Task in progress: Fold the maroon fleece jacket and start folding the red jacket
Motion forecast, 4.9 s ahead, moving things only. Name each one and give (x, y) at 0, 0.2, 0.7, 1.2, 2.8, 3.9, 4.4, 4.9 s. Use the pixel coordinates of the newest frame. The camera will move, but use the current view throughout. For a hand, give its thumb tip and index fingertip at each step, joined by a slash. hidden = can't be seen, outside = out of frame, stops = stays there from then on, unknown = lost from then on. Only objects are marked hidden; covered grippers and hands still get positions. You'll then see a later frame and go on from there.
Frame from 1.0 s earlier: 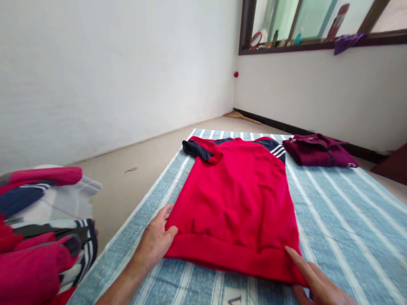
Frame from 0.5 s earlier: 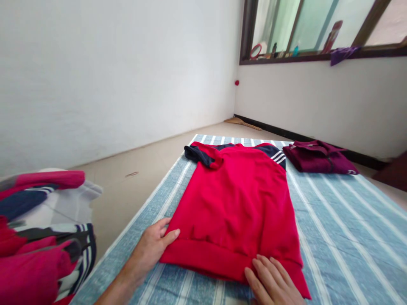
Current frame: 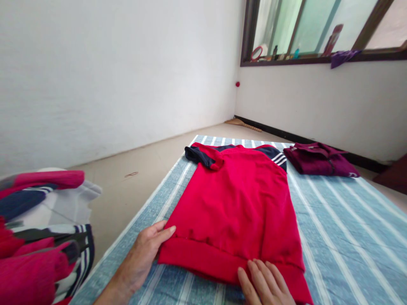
red zip jacket with navy sleeves: (237, 208) (242, 208) (255, 188) (275, 188) (238, 179) (244, 184) (241, 179) (243, 176)
left hand: (180, 227)/(182, 223) (190, 209)/(193, 204) (237, 148)/(233, 150) (279, 168)/(277, 170) (199, 128)/(183, 118) (255, 212)/(253, 211) (260, 198)/(256, 201) (263, 197)/(259, 197)
right hand: (253, 285)/(239, 272) (240, 272)/(227, 257) (267, 211)/(263, 206) (305, 201)/(302, 199) (312, 194)/(302, 185) (311, 225)/(307, 213) (308, 231)/(310, 215) (310, 233)/(309, 228)

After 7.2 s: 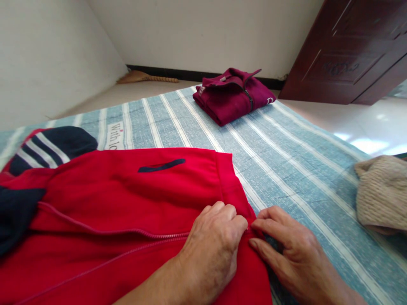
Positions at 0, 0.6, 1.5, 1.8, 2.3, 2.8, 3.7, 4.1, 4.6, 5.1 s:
left hand: (236, 232)/(241, 241) (235, 230)/(240, 241) (237, 228)/(239, 240) (238, 228)/(240, 241) (241, 228)/(241, 242) (240, 229)/(241, 242) (241, 230)/(240, 241) (240, 229)/(241, 241) (232, 232)/(234, 244) (230, 237)/(232, 249)
right hand: (255, 237)/(253, 243) (254, 232)/(253, 246) (252, 227)/(250, 245) (254, 229)/(253, 247) (255, 232)/(254, 250) (254, 232)/(253, 250) (253, 230)/(251, 247) (260, 237)/(254, 242) (258, 238)/(255, 242) (256, 239)/(251, 243)

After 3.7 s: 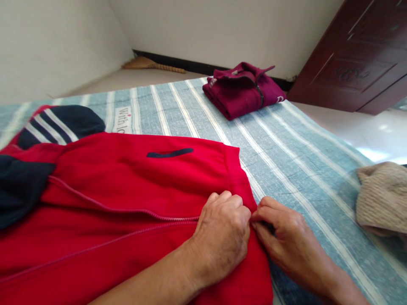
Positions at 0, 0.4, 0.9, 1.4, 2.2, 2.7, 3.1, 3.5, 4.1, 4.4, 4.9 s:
left hand: (243, 220)/(242, 229) (243, 218)/(242, 230) (235, 220)/(237, 232) (233, 225)/(235, 236) (234, 230)/(239, 241) (231, 232)/(240, 239) (231, 232)/(239, 240) (233, 226)/(238, 238) (232, 223)/(236, 236) (228, 220)/(230, 235) (235, 222)/(232, 236)
right hand: (255, 220)/(252, 235) (261, 227)/(256, 231) (259, 228)/(256, 231) (258, 228)/(253, 232) (256, 228)/(252, 233) (257, 229)/(253, 235) (255, 226)/(252, 234) (250, 223)/(254, 233) (250, 221)/(256, 232) (250, 223)/(256, 234) (251, 227)/(246, 230)

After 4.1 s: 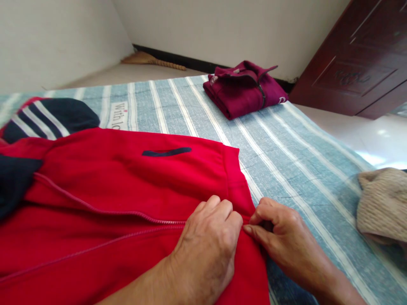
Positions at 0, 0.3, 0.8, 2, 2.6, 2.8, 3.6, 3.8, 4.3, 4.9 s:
left hand: (229, 227)/(234, 241) (226, 224)/(227, 240) (233, 226)/(230, 241) (233, 222)/(229, 239) (230, 223)/(227, 239) (229, 224)/(225, 241) (239, 229)/(228, 242) (239, 227)/(227, 241) (232, 227)/(227, 238) (231, 232)/(226, 242)
right hand: (249, 225)/(254, 237) (248, 227)/(255, 239) (250, 231)/(244, 235) (243, 223)/(245, 237) (248, 230)/(243, 238) (247, 229)/(241, 240) (245, 228)/(243, 245) (245, 228)/(242, 242) (245, 231)/(246, 246) (245, 234)/(241, 242)

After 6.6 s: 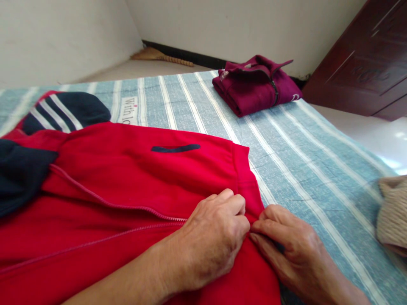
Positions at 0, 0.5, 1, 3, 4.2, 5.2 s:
red zip jacket with navy sleeves: (134, 209) (133, 209) (133, 209) (109, 228) (133, 207) (133, 207)
left hand: (246, 228)/(237, 242) (244, 227)/(237, 242) (244, 226)/(238, 242) (248, 241)/(241, 248) (235, 237)/(240, 240) (236, 236)/(237, 245)
right hand: (255, 232)/(251, 246) (255, 230)/(250, 242) (256, 231)/(260, 252) (253, 240)/(255, 250) (254, 231)/(252, 244) (254, 231)/(254, 245)

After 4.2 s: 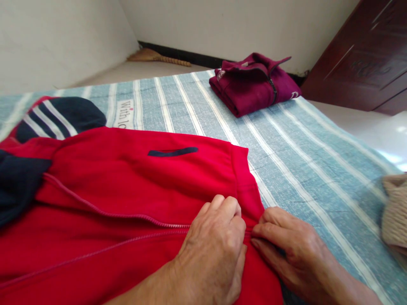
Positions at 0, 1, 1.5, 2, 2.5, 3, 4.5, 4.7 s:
left hand: (236, 243)/(242, 246) (237, 241)/(239, 251) (236, 241)/(239, 251) (236, 242)/(237, 252) (236, 236)/(235, 252) (237, 236)/(237, 252) (239, 231)/(240, 249) (237, 231)/(239, 248)
right hand: (256, 236)/(254, 250) (256, 236)/(256, 251) (256, 236)/(254, 250) (256, 235)/(257, 252) (269, 229)/(263, 237) (269, 229)/(263, 238) (262, 241)/(254, 244) (261, 239)/(254, 246)

